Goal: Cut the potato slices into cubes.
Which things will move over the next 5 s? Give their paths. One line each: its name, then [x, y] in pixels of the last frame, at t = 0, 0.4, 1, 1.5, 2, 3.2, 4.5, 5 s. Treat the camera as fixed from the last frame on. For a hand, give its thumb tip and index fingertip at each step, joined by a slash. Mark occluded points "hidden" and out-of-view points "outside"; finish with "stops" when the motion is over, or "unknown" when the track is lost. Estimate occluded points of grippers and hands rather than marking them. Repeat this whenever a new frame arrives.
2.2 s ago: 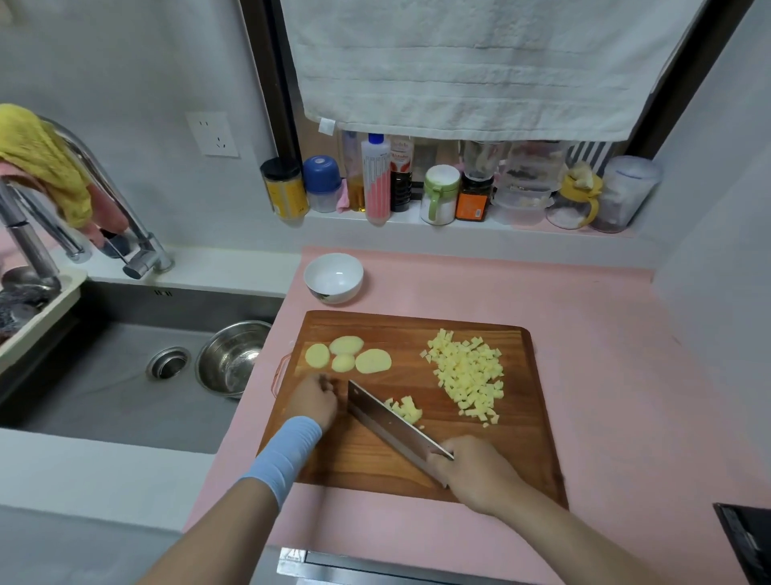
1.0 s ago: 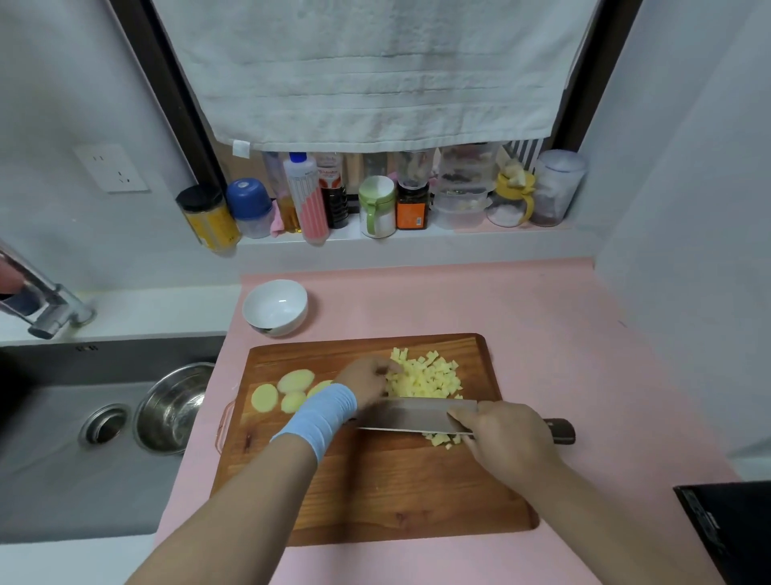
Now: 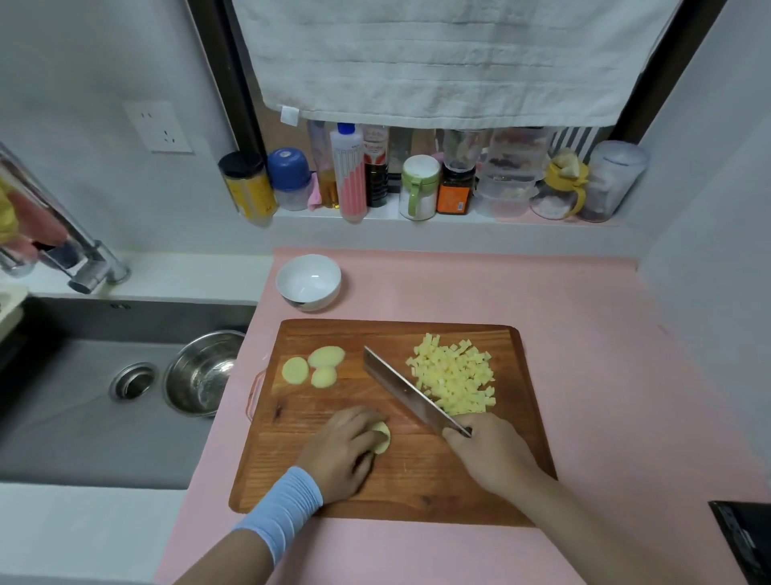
steel cleaver: [422, 402] [387, 430] [391, 431] [383, 421] [394, 437] [388, 439] [379, 443] [360, 430]
left hand: [369, 455]/[382, 440] [378, 446]/[373, 446] [375, 446]/[371, 448] [374, 444]/[369, 451] [375, 444]/[373, 447] [374, 448]/[373, 452] [371, 450]/[370, 456] [369, 453]/[367, 457]
right hand: [447, 426]/[457, 454] [418, 443]/[418, 452] [421, 443]/[422, 460] [412, 437]/[416, 455] [422, 450]/[422, 463] [417, 456]/[434, 479] [408, 459]/[427, 483] [388, 450]/[398, 468]

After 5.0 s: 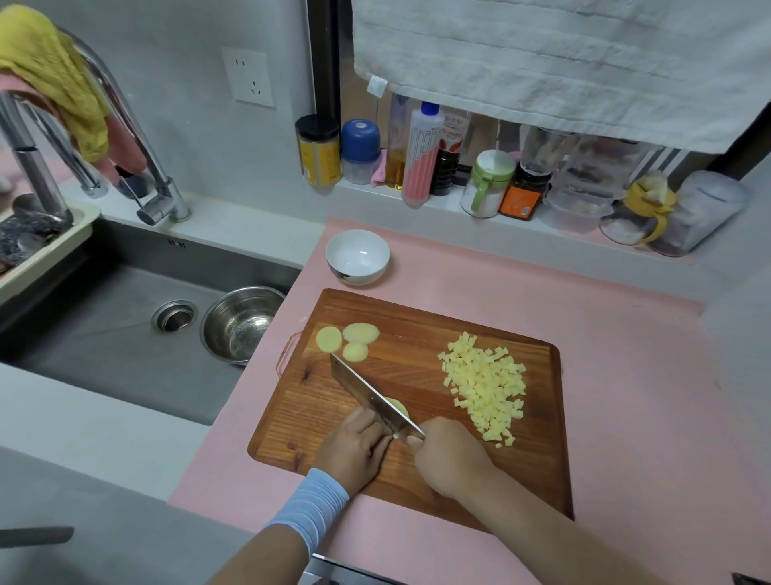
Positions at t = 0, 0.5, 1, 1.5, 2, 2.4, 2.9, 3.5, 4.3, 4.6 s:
steel cleaver: [387, 409] [408, 432] [448, 394] [444, 412] [441, 411] [441, 411] [438, 413] [427, 418] [420, 419] [412, 407]
large potato slice: [396, 411] [396, 412] [395, 420] [401, 417] [394, 427] [394, 425] [394, 425] [405, 417] [393, 432] [398, 417]
left hand: [389, 434]/[386, 437] [390, 433]/[387, 437] [387, 425]/[401, 392] [405, 426]/[388, 407] [398, 407]/[407, 397] [384, 404]/[380, 404] [383, 400]/[391, 409] [405, 434]/[397, 433] [401, 433]/[400, 432] [397, 435]/[394, 438]
right hand: [411, 435]/[418, 455] [434, 461]/[450, 483] [467, 420]/[478, 445] [465, 434]/[470, 460] [461, 435]/[465, 463] [458, 435]/[467, 464] [454, 436]/[466, 465] [449, 442]/[445, 454] [437, 449]/[443, 478] [428, 435]/[428, 458]

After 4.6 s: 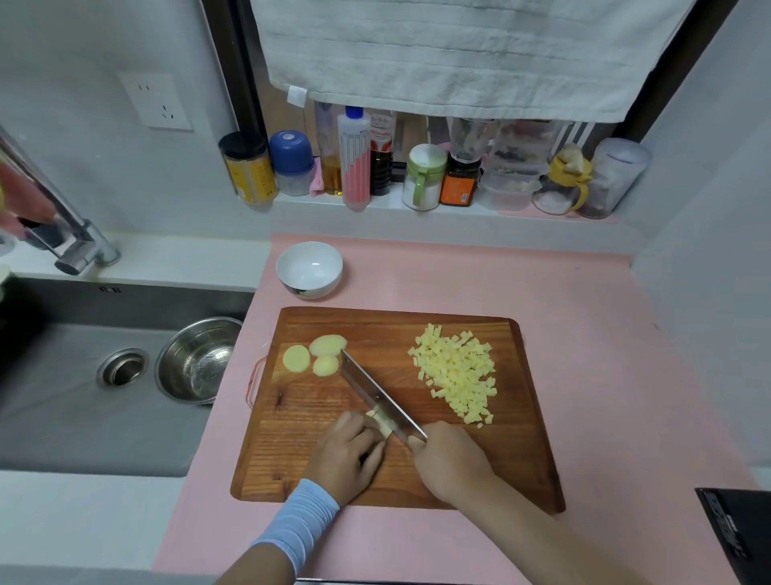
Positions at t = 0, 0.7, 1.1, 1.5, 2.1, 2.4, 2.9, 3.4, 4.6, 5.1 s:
steel cleaver: [390, 409] [392, 432] [383, 423] [385, 424] [394, 443] [377, 431] [377, 430] [389, 448] [415, 425] [399, 417]
large potato slice: [379, 421] [382, 422] [372, 429] [371, 430] [382, 425] [380, 424] [377, 427] [381, 425] hidden [378, 438]
left hand: [381, 439]/[378, 443] [380, 441]/[377, 443] [379, 440]/[377, 442] [377, 445]/[372, 450] [374, 445]/[371, 451] [372, 445]/[373, 447] [368, 449]/[368, 453] [368, 449]/[369, 451] [352, 410]/[365, 428] [269, 400]/[288, 387]
right hand: [410, 433]/[415, 455] [416, 451]/[419, 473] [409, 448]/[419, 473] [408, 447]/[419, 474] [420, 463]/[434, 493] [403, 453]/[416, 477] [402, 450]/[416, 477] [411, 469]/[427, 499] [445, 422]/[428, 410] [425, 437]/[436, 458]

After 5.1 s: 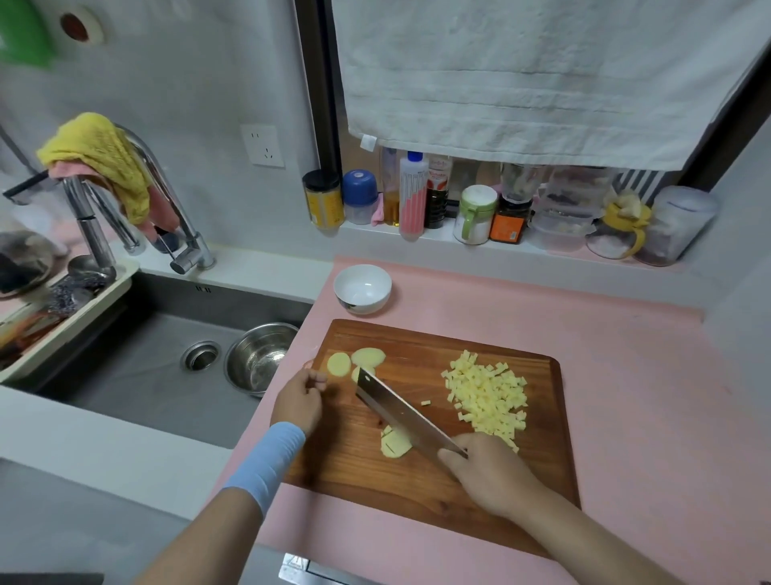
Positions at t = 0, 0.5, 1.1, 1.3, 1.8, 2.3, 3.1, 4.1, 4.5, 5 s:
steel cleaver: [418, 426] [435, 432] [435, 409] [435, 410] [427, 421] [429, 421] [420, 415] [413, 409] [420, 419] [407, 408]
large potato slice: [396, 441] [422, 400] hidden hidden hidden hidden hidden hidden hidden hidden
small potato slice: [358, 375] [358, 375] [366, 372] [373, 381] [409, 419] [410, 421] [409, 417] [406, 420] hidden hidden
left hand: [309, 393]/[326, 384] [341, 395]/[350, 390] [367, 369]/[364, 359] [376, 383]/[374, 366] [407, 423]/[404, 426] [406, 423]/[409, 420] [405, 423]/[404, 426] stops
right hand: [440, 448]/[449, 472] [454, 453]/[457, 476] [451, 435]/[449, 458] [448, 437]/[445, 457] [446, 435]/[444, 449] [449, 438]/[450, 458] [442, 433]/[444, 454] [434, 428]/[438, 449] [440, 439]/[445, 463] [427, 426]/[435, 445]

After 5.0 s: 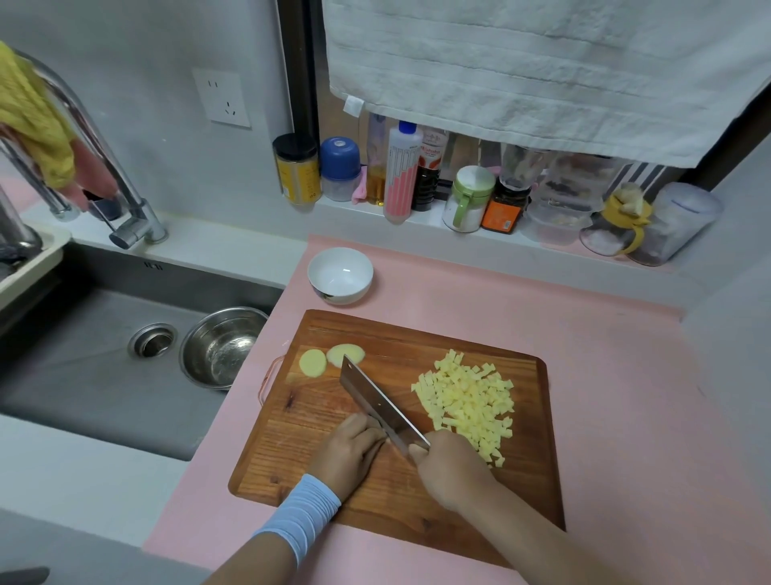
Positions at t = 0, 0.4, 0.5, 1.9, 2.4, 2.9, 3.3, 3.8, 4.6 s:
steel cleaver: [392, 419] [394, 427] [404, 439] [428, 426] [423, 442] [439, 400] [430, 401] [436, 392] [425, 409]
left hand: [382, 434]/[383, 437] [383, 432]/[383, 437] [383, 432]/[382, 437] [362, 367]/[369, 361] [367, 397]/[363, 397] [371, 431]/[372, 414] [364, 405]/[363, 400] [402, 416]/[390, 405] [384, 439]/[382, 407]
right hand: [413, 440]/[421, 461] [415, 455]/[423, 482] [423, 470]/[427, 495] [461, 437]/[443, 414] [455, 449]/[437, 424] [460, 427]/[454, 445] [448, 429]/[442, 448] [454, 418]/[450, 443] [444, 433]/[440, 452]

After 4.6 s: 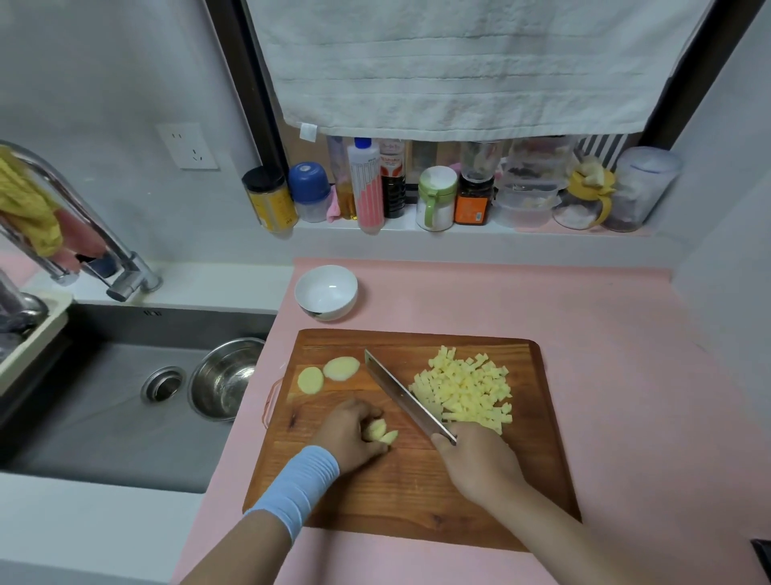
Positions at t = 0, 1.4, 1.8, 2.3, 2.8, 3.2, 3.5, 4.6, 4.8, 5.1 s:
steel cleaver: [417, 408] [404, 438] [386, 425] [387, 424] [391, 437] [383, 428] [403, 420] [462, 385] [463, 413] [461, 420]
left hand: [386, 444]/[381, 413] [381, 442]/[382, 446] [380, 442]/[378, 446] [379, 446]/[378, 449] [374, 448]/[374, 448] [381, 443]/[365, 429] [388, 438]/[380, 423] [382, 382]/[398, 372] [348, 364]/[369, 360] [415, 404]/[444, 405]
right hand: [437, 428]/[437, 447] [428, 458]/[434, 484] [408, 447]/[414, 473] [411, 445]/[416, 471] [415, 460]/[420, 482] [407, 448]/[417, 470] [424, 437]/[435, 463] [490, 402]/[489, 422] [495, 421]/[483, 410] [494, 423]/[478, 419]

